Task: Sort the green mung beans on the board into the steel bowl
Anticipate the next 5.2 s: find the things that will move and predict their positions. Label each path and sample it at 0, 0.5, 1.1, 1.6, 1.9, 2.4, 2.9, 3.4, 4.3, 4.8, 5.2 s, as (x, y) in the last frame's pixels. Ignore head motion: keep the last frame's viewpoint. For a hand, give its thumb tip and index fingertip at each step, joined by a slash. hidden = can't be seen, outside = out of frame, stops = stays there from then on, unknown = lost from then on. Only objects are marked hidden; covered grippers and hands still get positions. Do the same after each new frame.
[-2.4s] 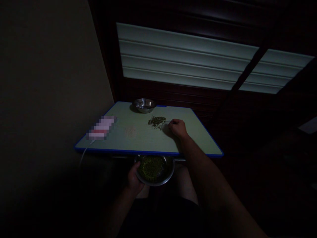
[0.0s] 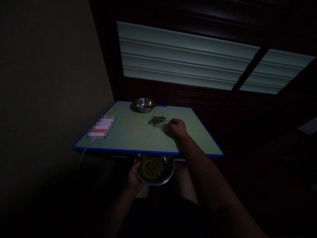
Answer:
clear plastic scraper: (165, 126) (166, 126) (165, 126) (164, 126) (163, 126) (165, 126) (162, 128) (164, 126) (160, 125) stops
right hand: (170, 125)/(168, 126) (170, 125)/(169, 126) (170, 126)/(169, 127) (168, 126)/(167, 127) (168, 126)/(167, 128) (170, 125)/(168, 127) (166, 127)/(166, 129) (167, 126)/(166, 128) (164, 126)/(163, 128) stops

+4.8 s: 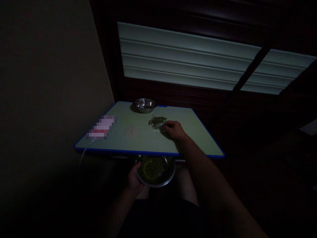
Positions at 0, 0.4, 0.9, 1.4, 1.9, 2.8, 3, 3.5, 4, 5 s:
clear plastic scraper: (159, 126) (158, 127) (159, 127) (157, 126) (155, 129) (161, 130) (160, 131) (154, 138) (153, 146) (166, 122)
small batch of green mung beans: (157, 132) (157, 132) (157, 132) (157, 132) (156, 133) (159, 136) (159, 137) (157, 144) (154, 151) hidden
right hand: (164, 127)/(162, 128) (163, 127)/(161, 129) (163, 128)/(162, 129) (162, 127)/(160, 128) (161, 130)/(158, 130) (167, 130)/(164, 126) (166, 132)/(163, 127) (160, 140)/(158, 135) (159, 147)/(156, 141) (168, 124)/(170, 122)

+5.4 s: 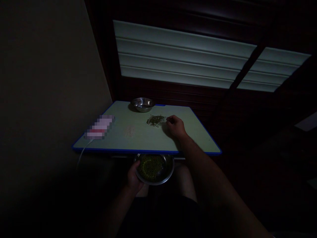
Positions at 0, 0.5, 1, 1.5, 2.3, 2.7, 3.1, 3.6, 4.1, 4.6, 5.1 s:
clear plastic scraper: (163, 120) (162, 122) (161, 123) (160, 124) (162, 124) (161, 126) (159, 127) (163, 123) (161, 122) stops

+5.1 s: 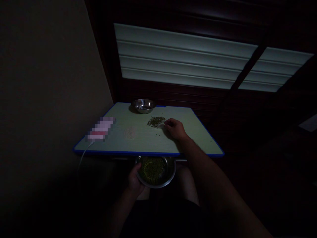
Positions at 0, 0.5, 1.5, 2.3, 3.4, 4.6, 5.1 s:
clear plastic scraper: (161, 124) (160, 126) (162, 126) (159, 127) (155, 133) (153, 147) (160, 121)
right hand: (165, 126)/(165, 124) (164, 127)/(164, 126) (166, 127)/(165, 127) (163, 128)/(163, 128) (159, 133)/(159, 133) (159, 148)/(160, 148) (162, 123)/(166, 122)

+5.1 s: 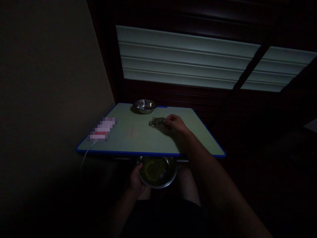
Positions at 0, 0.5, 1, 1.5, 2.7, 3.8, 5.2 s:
clear plastic scraper: (161, 122) (167, 118) (165, 121) (164, 122) (163, 125) (163, 127) (161, 126)
right hand: (164, 123)/(167, 122) (170, 118)/(170, 119) (169, 122)/(167, 122) (168, 123)/(166, 123) (167, 124)/(167, 125) (167, 126)/(167, 127) (165, 127)/(165, 128)

